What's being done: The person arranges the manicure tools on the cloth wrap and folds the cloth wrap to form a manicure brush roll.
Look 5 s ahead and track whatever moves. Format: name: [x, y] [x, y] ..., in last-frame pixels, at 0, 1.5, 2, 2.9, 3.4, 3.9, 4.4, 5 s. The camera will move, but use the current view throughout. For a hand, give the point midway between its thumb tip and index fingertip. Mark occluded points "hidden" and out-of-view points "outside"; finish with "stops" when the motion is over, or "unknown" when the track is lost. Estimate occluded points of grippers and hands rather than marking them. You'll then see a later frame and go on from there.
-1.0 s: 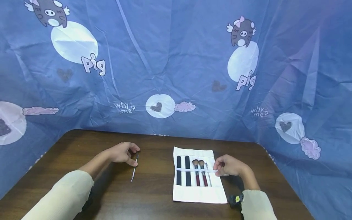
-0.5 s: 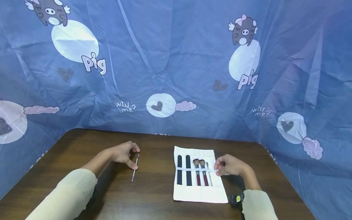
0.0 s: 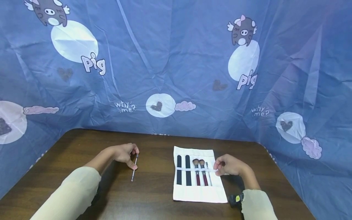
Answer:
thin metal cuticle pusher: [135, 167] [142, 157] [156, 151] [192, 149] [204, 152] [209, 155] [210, 156] [211, 159]
left hand: [138, 159] [144, 147] [157, 141] [189, 140] [200, 143] [205, 146] [206, 146] [207, 149]

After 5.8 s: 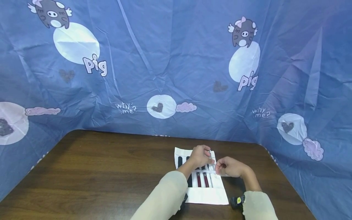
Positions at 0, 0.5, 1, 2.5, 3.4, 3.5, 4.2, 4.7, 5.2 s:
thin metal cuticle pusher: [213, 163] [214, 166] [214, 169] [216, 175] [215, 175] [215, 175] [214, 170] [213, 167] [208, 165]
left hand: [209, 153] [209, 154] [209, 156] [209, 159] [209, 153] [209, 152] [191, 156] [183, 165] [180, 171]
right hand: [214, 169] [213, 169] [215, 169] [215, 168] [215, 169] [214, 169] [205, 164] [193, 179] [194, 181]

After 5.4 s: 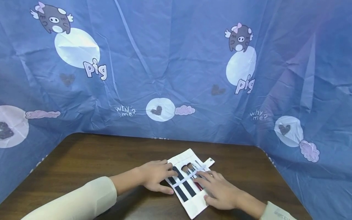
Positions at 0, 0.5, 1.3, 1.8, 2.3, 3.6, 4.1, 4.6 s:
thin metal cuticle pusher: [200, 166] [191, 165] [185, 165] [175, 172] stops
white cloth tool wrap: [191, 181] [187, 183] [181, 182] [172, 191] [172, 192] [172, 184] stops
left hand: [174, 180] [171, 189] [162, 195] [153, 211] [146, 203] [151, 181] stops
right hand: [195, 183] [194, 182] [189, 194] [187, 203] [191, 202] [191, 180] [192, 182] [192, 177]

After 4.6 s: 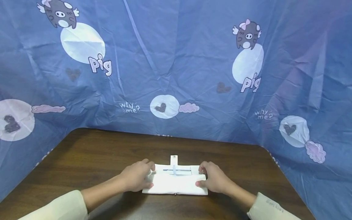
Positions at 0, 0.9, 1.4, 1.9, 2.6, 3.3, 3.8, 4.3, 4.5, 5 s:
white cloth tool wrap: [175, 181] [175, 178] [174, 175] [174, 173] stops
left hand: [153, 175] [159, 181] [160, 171] [158, 167] [158, 165] [167, 164] stops
right hand: [195, 175] [189, 180] [189, 172] [188, 166] [189, 165] [189, 166] [174, 155] stops

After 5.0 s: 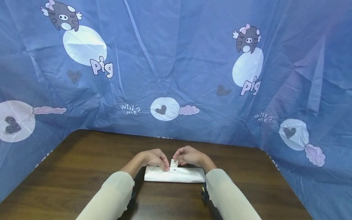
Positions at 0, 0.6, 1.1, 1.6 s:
right hand: [173, 157] [172, 162] [172, 166] [173, 167]

